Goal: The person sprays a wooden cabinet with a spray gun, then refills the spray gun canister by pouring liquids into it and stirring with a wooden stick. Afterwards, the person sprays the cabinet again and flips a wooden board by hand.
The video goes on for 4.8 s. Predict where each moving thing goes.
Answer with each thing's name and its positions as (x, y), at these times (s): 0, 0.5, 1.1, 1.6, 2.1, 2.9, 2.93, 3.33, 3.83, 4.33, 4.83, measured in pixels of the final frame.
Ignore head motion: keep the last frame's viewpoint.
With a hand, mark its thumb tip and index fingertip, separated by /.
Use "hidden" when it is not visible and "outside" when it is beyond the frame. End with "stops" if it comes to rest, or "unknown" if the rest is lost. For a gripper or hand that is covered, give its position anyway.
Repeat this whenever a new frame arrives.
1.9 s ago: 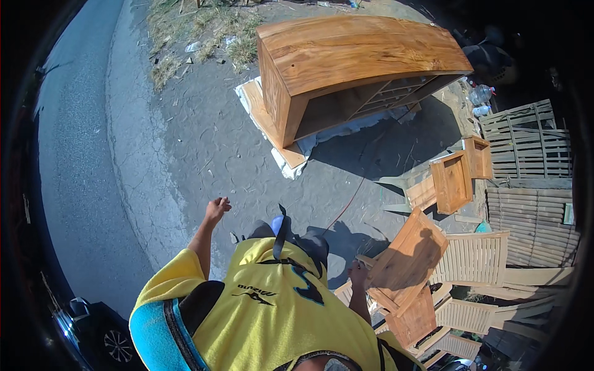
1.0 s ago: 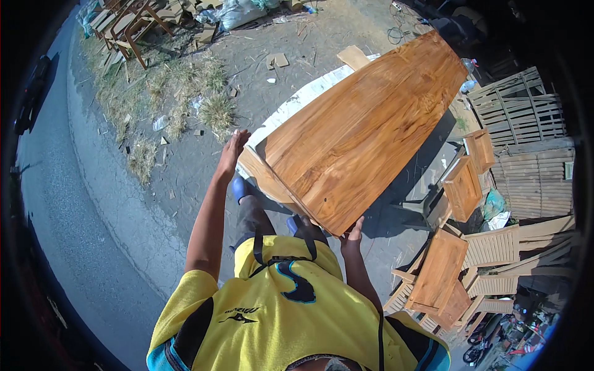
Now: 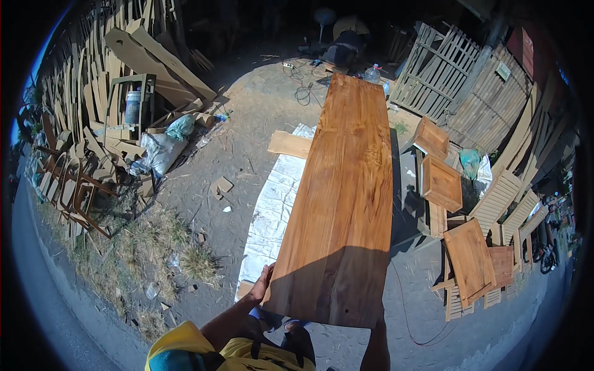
wooden cabinet: (342, 195) (340, 201) (329, 231) (317, 212) (332, 208) (329, 143) (329, 143) (329, 143) (329, 143) (333, 142) (326, 144)
left hand: (264, 266)/(278, 265) (263, 282)/(271, 276) (229, 268)/(239, 263) (212, 256)/(225, 254) (123, 240)/(130, 241) (185, 159)/(186, 164) (185, 155)/(186, 161) (247, 78)/(247, 82) (325, 64)/(326, 71) (386, 102)/(386, 113) unknown
right hand: (382, 294)/(368, 289) (391, 302)/(378, 295) (368, 310)/(359, 302) (349, 308)/(334, 304) (367, 272)/(371, 278) (262, 139)/(263, 145) (268, 142)/(268, 149) (270, 151)/(262, 155) (310, 112)/(306, 115) (307, 97)/(311, 105) (303, 93)/(310, 103)

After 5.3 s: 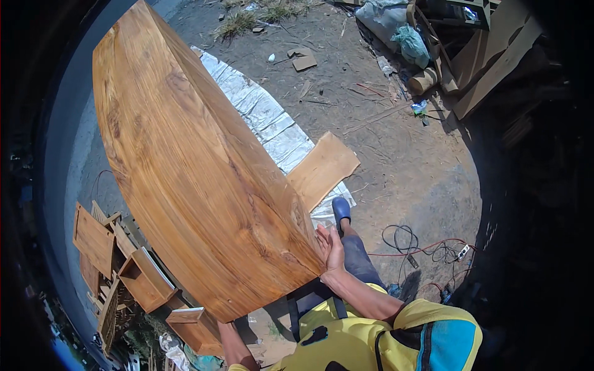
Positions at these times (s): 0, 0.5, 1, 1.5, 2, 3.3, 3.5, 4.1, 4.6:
wooden cabinet: (200, 176) (205, 167) (214, 142) (191, 146) (250, 84) stops
right hand: (335, 225)/(318, 225) (360, 198)/(344, 199) (375, 150)/(364, 156) (429, 156)/(431, 145) (141, 278)/(132, 261) (103, 147)/(109, 147) (91, 143)/(96, 144) (88, 121)/(91, 114) (59, 159)/(60, 156)

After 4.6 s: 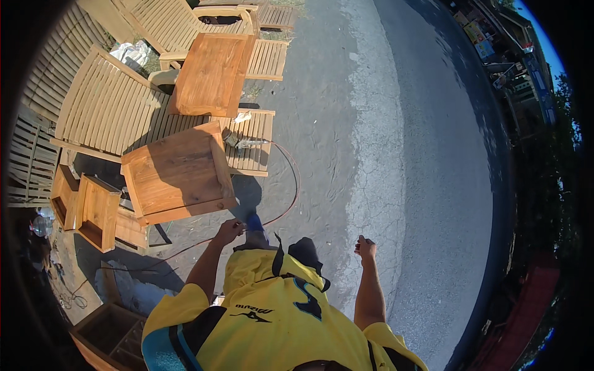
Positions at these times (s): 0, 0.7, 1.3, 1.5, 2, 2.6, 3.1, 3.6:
metal spray gun with canister: (238, 141) (238, 141) (265, 141) (294, 138) (374, 234) (392, 334) outside outside
red air hose: (295, 195) (295, 195) (295, 195) hidden hidden hidden (310, 281) (262, 326)
left hand: (244, 227)/(242, 232) (279, 294)/(275, 296) (247, 215)/(242, 212) (281, 166)/(272, 144) (365, 242)/(372, 217) (382, 306)/(408, 301) (303, 278)/(303, 273) (293, 332)/(293, 327)
right hand: (359, 235)/(356, 242) (249, 158)/(248, 145) (274, 165)/(273, 161) (291, 171)/(294, 163) (330, 250)/(344, 238) (369, 307)/(366, 311) outside outside

